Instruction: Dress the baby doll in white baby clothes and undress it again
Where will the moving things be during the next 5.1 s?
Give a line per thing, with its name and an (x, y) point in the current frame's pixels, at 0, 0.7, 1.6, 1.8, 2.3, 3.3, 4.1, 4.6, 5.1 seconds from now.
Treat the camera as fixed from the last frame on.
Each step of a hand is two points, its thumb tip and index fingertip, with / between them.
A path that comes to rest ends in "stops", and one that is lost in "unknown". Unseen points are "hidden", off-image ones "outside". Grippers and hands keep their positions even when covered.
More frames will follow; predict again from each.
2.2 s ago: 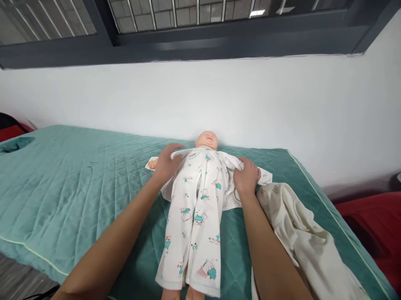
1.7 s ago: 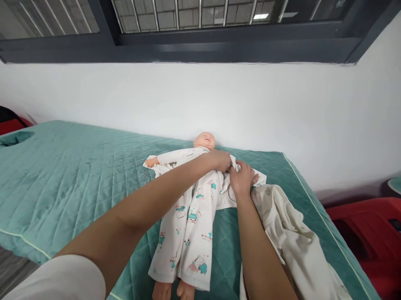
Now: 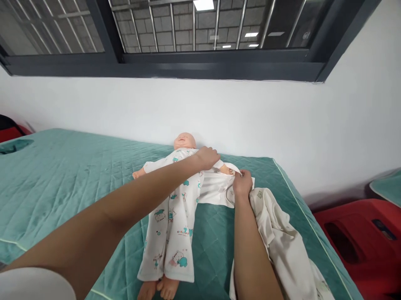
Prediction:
baby doll with white cloth body: (179, 185) (176, 186) (177, 174) stops
white baby pants with teal prints: (172, 215) (172, 215) (161, 206) (162, 212) (161, 228) (163, 232) (168, 218) (167, 231) (167, 232)
left hand: (211, 162)/(215, 159) (214, 167)/(219, 164) (182, 160)/(181, 155) (184, 167)/(185, 166) (173, 181)/(172, 183) (165, 185)/(160, 186) (175, 177)/(173, 174) (167, 205)/(163, 206) (166, 204)/(163, 201)
right hand: (238, 172)/(237, 170) (243, 169)/(244, 168) (187, 176)/(196, 159) (185, 180)/(195, 160) (186, 183)/(193, 180) (192, 196)/(196, 197) (193, 194)/(202, 186) (198, 196)/(201, 198) (192, 206)/(199, 213)

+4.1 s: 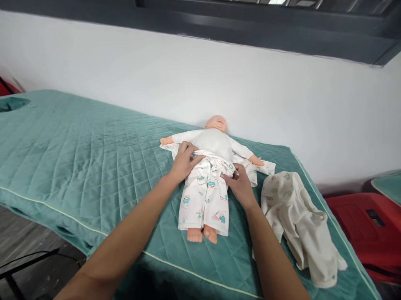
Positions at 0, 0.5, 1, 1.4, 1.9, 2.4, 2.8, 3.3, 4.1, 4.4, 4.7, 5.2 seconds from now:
white baby pants with teal prints: (206, 193) (206, 202) (206, 201) (206, 197) (207, 189) (207, 198) (204, 199) (204, 218) hidden hidden hidden hidden
left hand: (202, 155)/(199, 152) (199, 182)/(193, 182) (196, 180)/(191, 177) (198, 175)/(193, 168) (199, 169)/(196, 169) (197, 191)/(193, 188) (194, 198)/(189, 194) (189, 234)/(195, 218) unknown
right hand: (221, 173)/(227, 167) (226, 176)/(228, 178) (222, 185)/(228, 192) (224, 181)/(226, 180) (217, 183)/(222, 174) (216, 194)/(225, 198) (197, 234)/(216, 200) (206, 231)/(221, 232) unknown

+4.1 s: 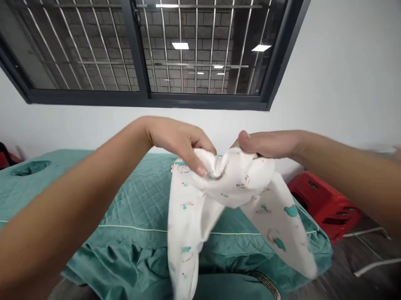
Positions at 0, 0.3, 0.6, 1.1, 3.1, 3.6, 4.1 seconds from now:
baby doll with white cloth body: (207, 166) (207, 166) (207, 166) (207, 166) (193, 163) (153, 161) (153, 162)
white baby pants with teal prints: (222, 187) (231, 199) (206, 175) (225, 185) (173, 195) stops
left hand: (201, 178)/(208, 166) (214, 140)/(206, 130) (195, 116)/(188, 112) (162, 70)/(151, 82) (187, 156)/(190, 161) (149, 158)/(152, 166) (149, 167)/(152, 164)
right hand: (233, 137)/(231, 163) (234, 145)/(225, 134) (223, 110)/(228, 108) (257, 93)/(261, 96) unknown

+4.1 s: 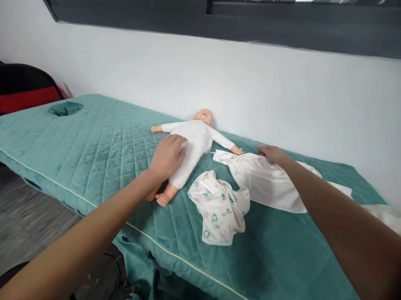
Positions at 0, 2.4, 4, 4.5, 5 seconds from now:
white baby pants with teal prints: (217, 207) (308, 226) hidden hidden outside
white printed baby top: (273, 182) (307, 282) hidden hidden outside
left hand: (185, 150)/(191, 145) (283, 220)/(294, 187) unknown

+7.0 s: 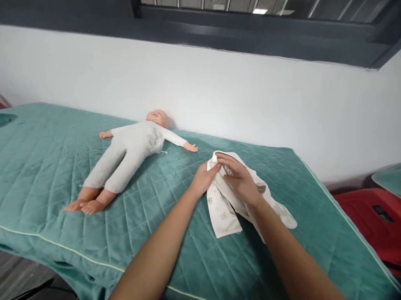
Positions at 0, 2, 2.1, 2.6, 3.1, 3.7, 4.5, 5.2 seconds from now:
cream baby top with snaps: (241, 198) hidden (232, 189) (231, 187) (231, 189) (245, 210) (235, 221) (219, 197)
cream baby pants: (231, 171) hidden hidden (308, 223) (366, 241) stops

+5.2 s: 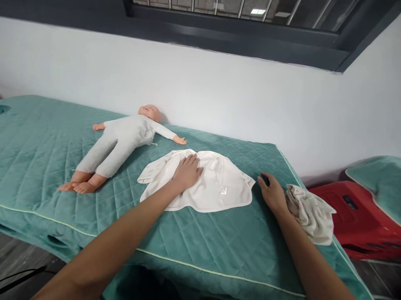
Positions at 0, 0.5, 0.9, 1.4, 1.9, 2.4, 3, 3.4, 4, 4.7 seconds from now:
cream baby top with snaps: (200, 182) (206, 182) (213, 182) (219, 177) (212, 177) (208, 177) (210, 177) (211, 176) (211, 175) (216, 173)
left hand: (202, 169)/(202, 162) (203, 166)/(205, 162) (211, 164)/(211, 156) (215, 146)/(215, 146) (236, 170)/(238, 169) (237, 170)/(235, 170) (237, 171)/(238, 170) (241, 167)/(240, 162) (167, 172)/(172, 158) (153, 144)/(154, 140)
right hand: (259, 176)/(260, 172) (249, 167)/(253, 173) (265, 165)/(272, 170) (264, 166)/(270, 172) (273, 162)/(273, 163) (269, 173)/(273, 170) (247, 169)/(248, 165) (254, 172)/(255, 173) (232, 167)/(228, 165) (190, 152)/(194, 149)

